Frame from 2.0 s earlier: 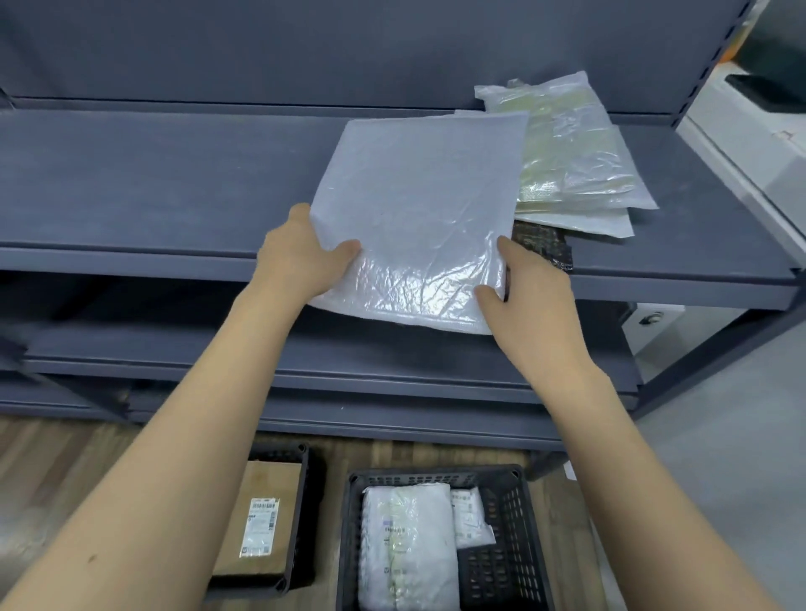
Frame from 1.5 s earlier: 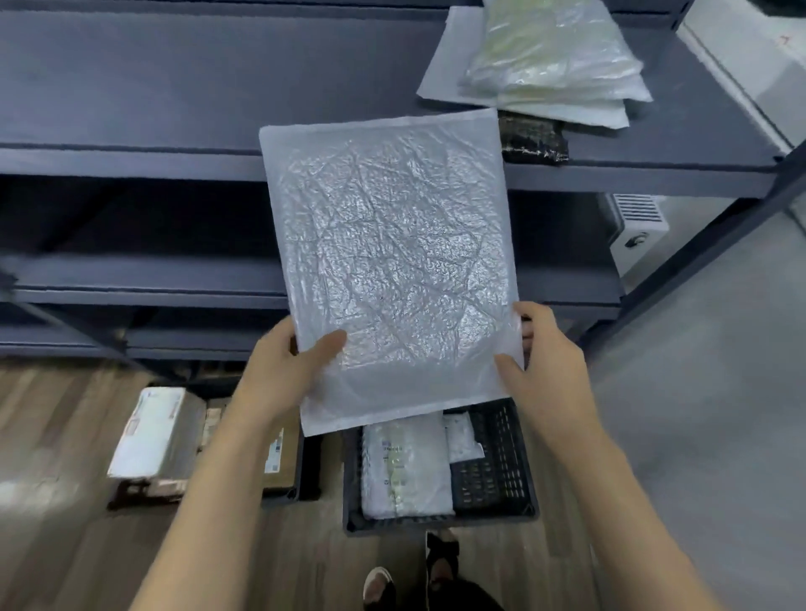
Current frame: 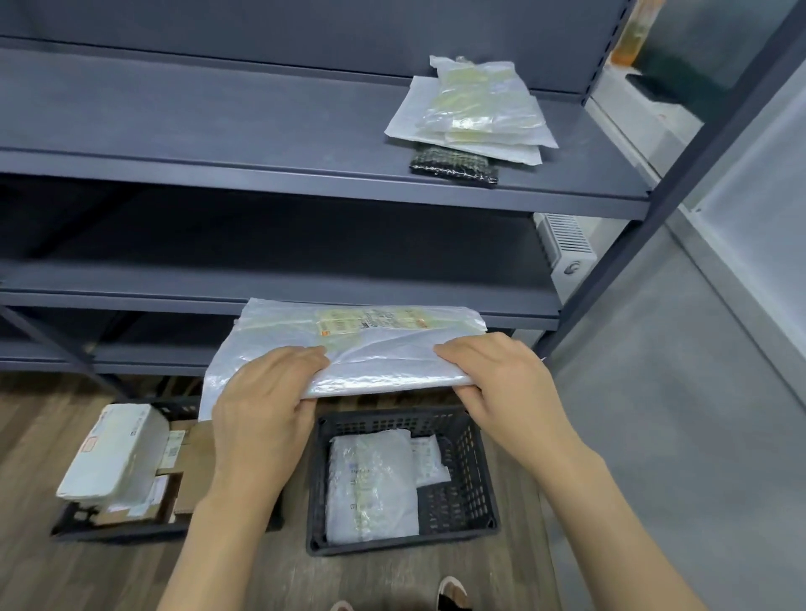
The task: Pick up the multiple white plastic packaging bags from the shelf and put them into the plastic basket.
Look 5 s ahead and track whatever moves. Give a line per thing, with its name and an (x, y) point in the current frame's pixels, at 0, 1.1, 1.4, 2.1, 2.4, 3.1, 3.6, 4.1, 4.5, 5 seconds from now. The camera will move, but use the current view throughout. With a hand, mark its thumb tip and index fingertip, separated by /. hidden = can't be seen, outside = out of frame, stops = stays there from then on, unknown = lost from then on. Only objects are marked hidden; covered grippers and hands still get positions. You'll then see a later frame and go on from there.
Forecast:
large white padded mailer: (353, 345) (411, 380) (430, 386) (405, 403) (405, 384) (424, 414) (419, 412) (427, 371) (435, 310) (439, 293)
left hand: (293, 383)/(317, 357) (393, 348)/(383, 359) (427, 358)/(417, 367) (349, 414)/(330, 399) (330, 381)/(328, 395) (352, 427)/(348, 418) (345, 409)/(326, 414) (344, 387)/(346, 392) (342, 368)/(346, 366) (347, 352)/(330, 326)
right hand: (464, 383)/(441, 353) (484, 358)/(485, 282) (481, 354)/(476, 353) (508, 385)/(486, 384) (514, 367)/(485, 361) (494, 435)/(481, 406) (494, 408)/(504, 401) (502, 385)/(505, 373) (520, 347)/(535, 331) (538, 325)/(546, 300)

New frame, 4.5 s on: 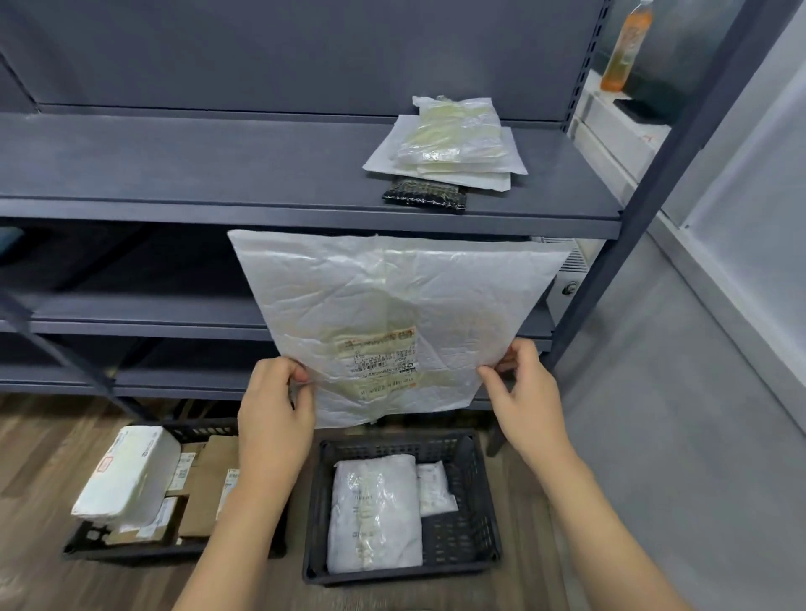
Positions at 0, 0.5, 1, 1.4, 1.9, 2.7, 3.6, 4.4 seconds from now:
large white padded mailer: (393, 330) (388, 314) (383, 293) (408, 389) (389, 280) (378, 261) (402, 545) (430, 502)
left hand: (304, 386)/(305, 383) (301, 369)/(284, 344) (309, 366)/(281, 307) (375, 358)/(371, 363) (238, 328)/(250, 332) (264, 345)/(243, 303) (350, 560)/(344, 555) (414, 524)/(405, 492)
right hand: (479, 364)/(492, 348) (488, 342)/(497, 318) (496, 314)/(487, 301) (450, 344)/(429, 346) (469, 369)/(505, 323) (493, 297)/(491, 263) (452, 549)/(463, 553) (445, 512)/(460, 495)

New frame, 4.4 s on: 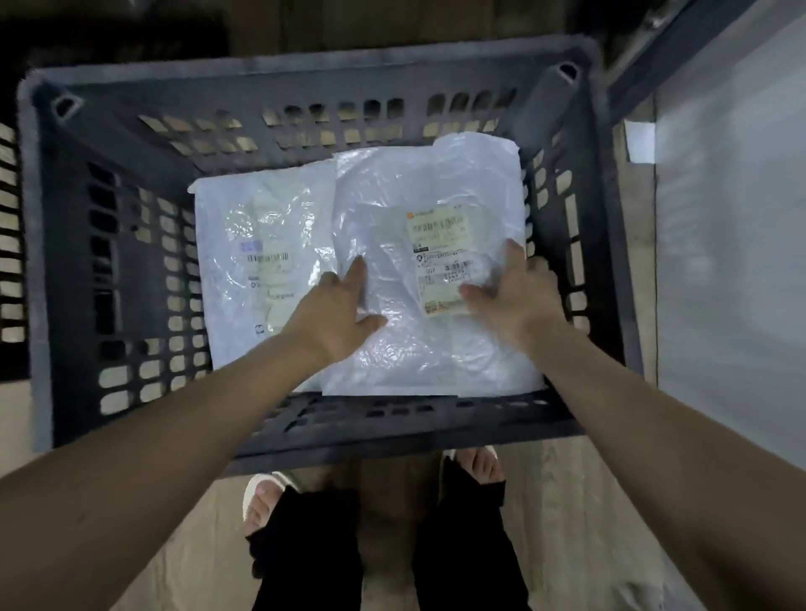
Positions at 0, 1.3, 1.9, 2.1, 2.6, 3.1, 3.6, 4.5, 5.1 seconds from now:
large white padded mailer: (428, 267) (417, 272) (410, 272) (413, 272) (417, 268) (415, 267) (429, 278) stops
left hand: (387, 315)/(362, 245) (396, 328)/(395, 244) (378, 303)/(368, 197) (380, 303)/(366, 205) (378, 327)/(369, 239) (342, 343)/(324, 252) unknown
right hand: (463, 285)/(502, 246) (445, 340)/(447, 243) (419, 298)/(419, 195) (424, 303)/(438, 222) (434, 313)/(441, 231) (444, 336)/(441, 260) unknown

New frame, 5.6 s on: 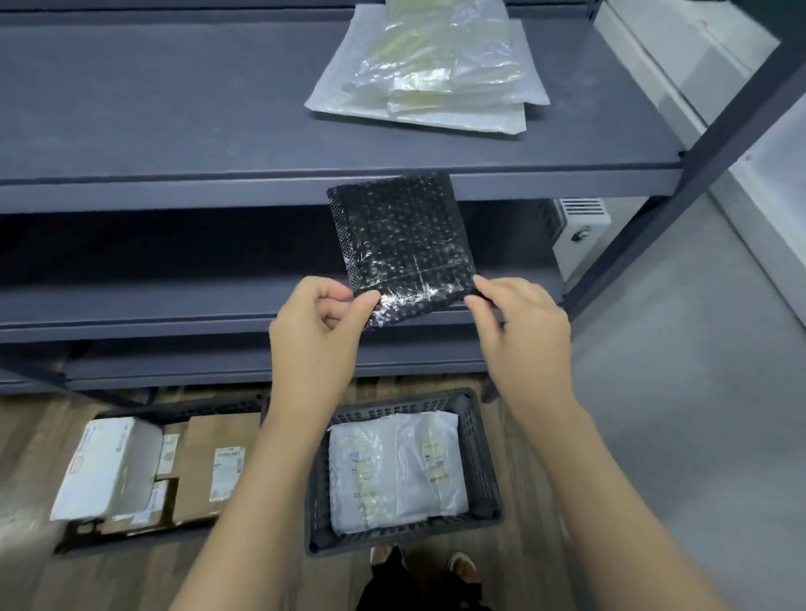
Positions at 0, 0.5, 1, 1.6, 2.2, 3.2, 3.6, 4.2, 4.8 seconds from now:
small black bubble mailer: (403, 248) (482, 377) (573, 487) (564, 484) (481, 538) (537, 576) (495, 514) (403, 476) (349, 471)
left hand: (374, 288)/(359, 297) (411, 423)/(411, 417) (445, 472)/(456, 466) (410, 554)/(409, 522) (356, 520)/(359, 491) (427, 578)/(437, 530) (405, 561)/(378, 489) (336, 527)/(327, 475) (309, 486)/(313, 457)
right hand: (474, 295)/(475, 281) (532, 421)/(523, 409) (626, 465)/(609, 424) (651, 468)/(614, 437) (549, 506)/(523, 472) (556, 476)/(535, 443) (548, 462)/(548, 475) (461, 450)/(457, 455) (384, 463)/(384, 473)

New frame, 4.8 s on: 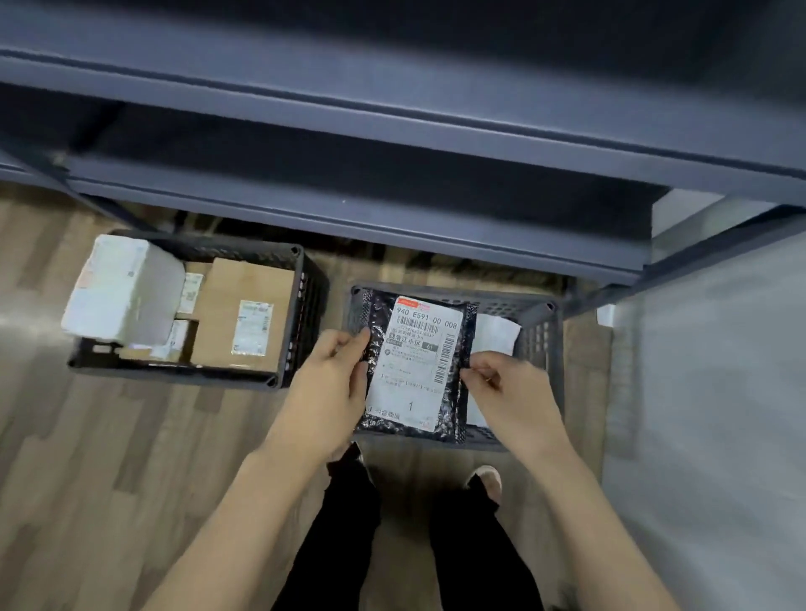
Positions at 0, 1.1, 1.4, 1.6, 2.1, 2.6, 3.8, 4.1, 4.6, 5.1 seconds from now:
small black bubble mailer: (413, 365) (398, 329) (396, 328) (397, 330) (399, 334) stops
left hand: (356, 372)/(366, 334) (385, 355)/(381, 315) (390, 350)/(380, 314) (386, 347)/(381, 317) (380, 356)/(388, 334) (384, 362)/(390, 338) (489, 10)/outside unknown
right hand: (469, 367)/(469, 382) (398, 350)/(407, 319) (396, 351)/(404, 316) (403, 352)/(404, 321) (417, 354)/(408, 332) (425, 361)/(412, 339) (754, 26)/outside unknown

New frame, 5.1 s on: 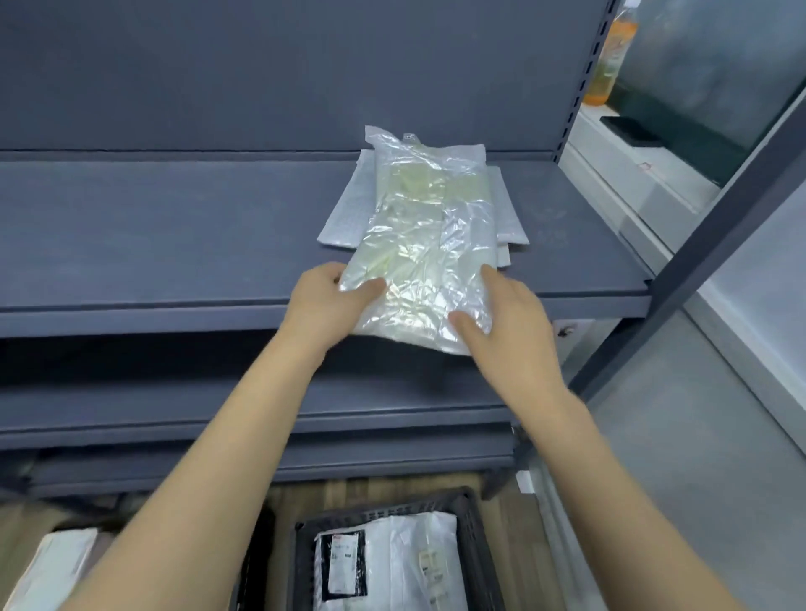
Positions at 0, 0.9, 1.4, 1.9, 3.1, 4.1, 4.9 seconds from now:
white plastic bag with yellowish tape: (426, 242) (331, 530) (314, 552) (300, 508) outside (321, 503) (357, 537)
left hand: (385, 278)/(376, 283) outside/(231, 584) outside/(243, 602) outside/(233, 567) outside/(157, 595) (245, 603)/(259, 546) (304, 609)/(304, 573)
right hand: (455, 310)/(482, 263) (397, 523)/(399, 475) (394, 564)/(378, 532) (379, 541)/(366, 504) (425, 503)/(411, 477) (397, 540)/(407, 528) (426, 542)/(427, 538)

